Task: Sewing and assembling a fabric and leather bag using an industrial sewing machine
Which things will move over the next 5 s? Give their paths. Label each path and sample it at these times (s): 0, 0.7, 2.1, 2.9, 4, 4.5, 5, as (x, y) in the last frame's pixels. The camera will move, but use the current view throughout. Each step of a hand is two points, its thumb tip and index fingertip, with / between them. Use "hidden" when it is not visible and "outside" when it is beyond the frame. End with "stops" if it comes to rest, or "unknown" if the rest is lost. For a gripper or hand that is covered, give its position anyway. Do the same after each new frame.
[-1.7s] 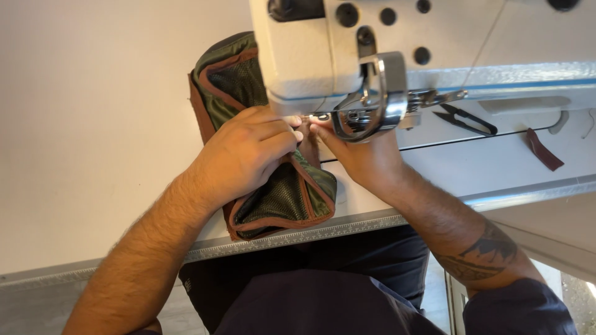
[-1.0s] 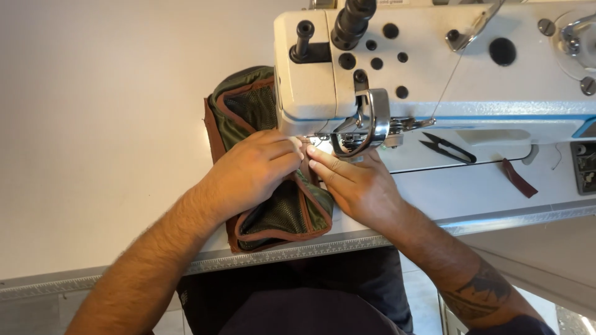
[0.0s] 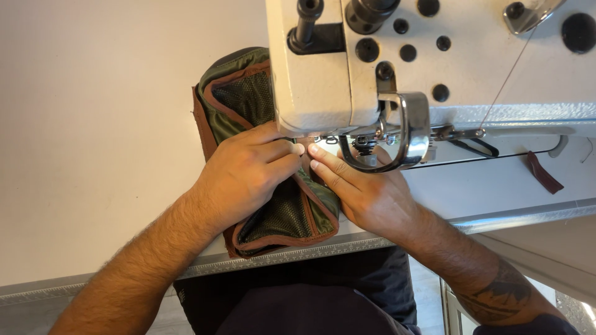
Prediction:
green fabric bag with brown leather trim: (264, 154) (261, 150) (260, 137) (261, 126) (258, 116) stops
left hand: (300, 153)/(296, 165) (305, 151)/(299, 159) (300, 135)/(303, 143) (288, 128)/(297, 134) (284, 122)/(299, 123) stops
right hand: (335, 179)/(310, 162) (331, 176)/(308, 155) (337, 168)/(313, 151) (340, 168)/(315, 148) (352, 161)/(349, 151) (349, 163)/(355, 156) (348, 161)/(358, 159)

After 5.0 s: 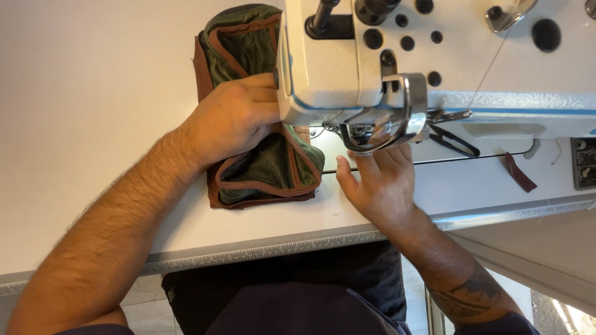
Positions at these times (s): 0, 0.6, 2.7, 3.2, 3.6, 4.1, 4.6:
green fabric bag with brown leather trim: (259, 109) (260, 109) (240, 127) (208, 170) (178, 195) (186, 199) (194, 197)
black thread snips: (455, 141) (455, 141) (455, 141) (455, 141) (455, 141) (444, 145) (442, 161)
left hand: (281, 113)/(300, 113) (282, 113)/(306, 114) (276, 127)/(278, 137) (241, 168)/(234, 180) (198, 212)/(206, 201) (242, 178)/(233, 170) (251, 164)/(242, 161)
right hand: (343, 156)/(353, 154) (342, 155)/(350, 137) unknown

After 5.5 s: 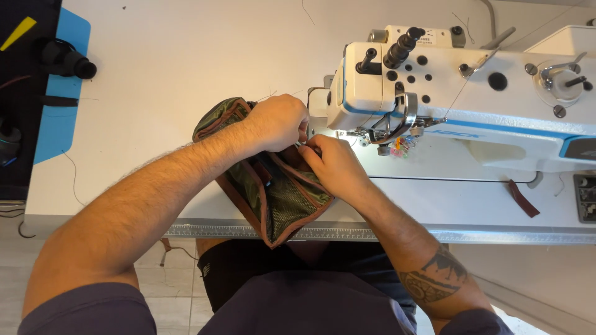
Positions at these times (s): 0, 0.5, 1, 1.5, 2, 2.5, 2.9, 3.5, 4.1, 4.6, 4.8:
green fabric bag with brown leather trim: (264, 175) (261, 179) (258, 179) (262, 185) (246, 222) (233, 223) (219, 204) (210, 173) (212, 166) (206, 172) (205, 171)
black thread snips: (312, 147) (310, 155) (293, 145) (324, 166) (330, 195) (297, 233) (303, 209) (258, 215) (276, 224) (233, 229) (227, 224)
left hand: (303, 138)/(299, 136) (303, 132)/(300, 131) (297, 122)/(299, 127) (280, 115)/(272, 95) (251, 165)/(257, 144) (200, 192)/(218, 183) (165, 201)/(178, 204) (161, 226)/(124, 225) (212, 213)/(207, 218) (195, 229)/(194, 235) (201, 231)/(200, 235)
right hand: (305, 147)/(307, 149) (304, 153)/(305, 155) (283, 146)/(288, 148) (315, 162)/(317, 166) (320, 188)/(315, 186) (287, 232)/(279, 232) (279, 213)/(279, 210) (255, 188)/(251, 188) (253, 222)/(272, 204) (227, 234)/(241, 221) (222, 229)/(238, 218)

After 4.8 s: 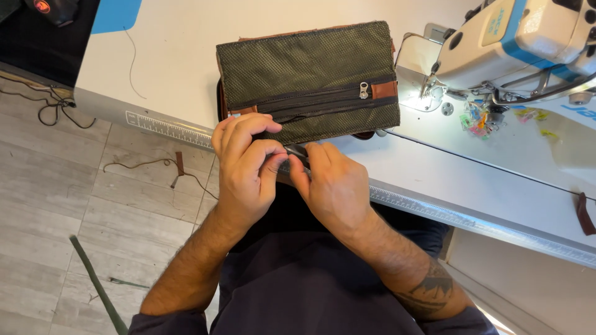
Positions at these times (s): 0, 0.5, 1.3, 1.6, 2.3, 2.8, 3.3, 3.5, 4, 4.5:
green fabric bag with brown leather trim: (308, 86) (315, 78) (316, 82) (311, 86) (314, 87) (304, 99) (274, 136) (264, 134) (264, 129) (278, 123)
black thread snips: (299, 154) (345, 188) (312, 152) (401, 186) (476, 177) (480, 186) (387, 168) (372, 168) (368, 168) (467, 168)
left hand: (289, 150)/(280, 155) (317, 160)/(322, 144) (332, 138)/(314, 141) (329, 256)/(313, 231) (393, 144)/(389, 132) (390, 133)/(385, 126) (361, 172)/(351, 165) (355, 173)/(348, 167) (358, 172)/(349, 168) (343, 161)/(341, 159)
right hand: (292, 158)/(309, 152) (333, 184)/(346, 177) (309, 157)/(320, 162) (395, 191)/(402, 181) (470, 172)/(483, 165) (477, 183)/(475, 176) (381, 178)/(380, 157) (364, 175)/(370, 160) (365, 174)/(368, 160) (479, 184)/(442, 157)

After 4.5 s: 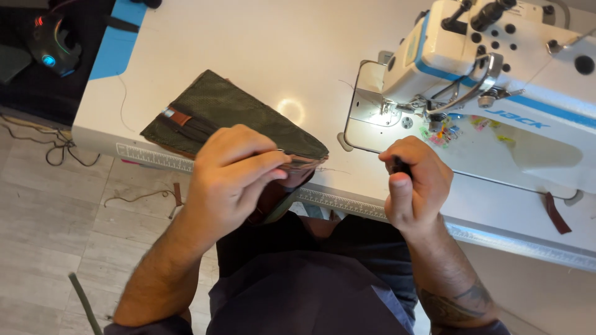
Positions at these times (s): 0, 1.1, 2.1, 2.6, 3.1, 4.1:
green fabric bag with brown leather trim: (240, 140) (266, 211) (260, 201) (257, 202) (258, 205) (259, 206)
black thread snips: (399, 167) (365, 194) (365, 174) (376, 176) (366, 187) (368, 194)
left hand: (284, 164)/(285, 163) (189, 135)/(207, 139) (192, 127)/(204, 140) (191, 127)/(203, 136) (193, 128)/(204, 134) (201, 133)/(208, 138)
right hand: (403, 177)/(383, 159) (365, 215)/(361, 176) (372, 190)/(363, 167) (366, 184)/(361, 171) (360, 192)/(358, 181) (366, 199)/(362, 194)

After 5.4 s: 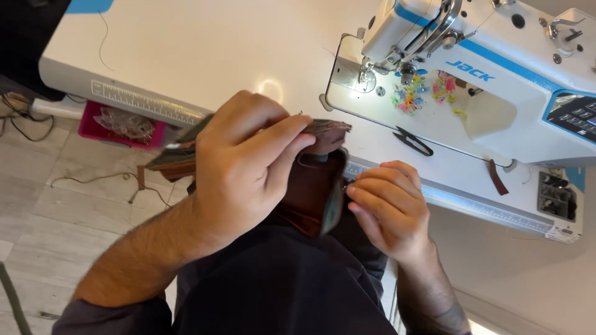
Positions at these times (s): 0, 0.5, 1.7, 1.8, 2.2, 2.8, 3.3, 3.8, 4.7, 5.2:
green fabric bag with brown leather trim: (293, 177) (215, 180) (258, 181) (265, 181) (265, 173) (256, 85) (253, 66) (245, 64) (260, 74) (278, 84)
left hand: (310, 125)/(305, 119) (323, 124)/(298, 136) (298, 96)/(279, 108) (300, 96)/(287, 99) (269, 94)/(270, 98) (341, 42)/(340, 40) (342, 48)/(343, 47) outside (276, 13)/outside (291, 16)/(284, 20)
right hand: (349, 202)/(349, 195) (309, 163)/(308, 166) (338, 173)/(328, 170) (335, 170)/(327, 166) (344, 161)/(339, 145) (277, 150)/(280, 136) (311, 135)/(315, 116) (308, 91)/(310, 99) (320, 101)/(320, 95) (334, 89)/(359, 85)

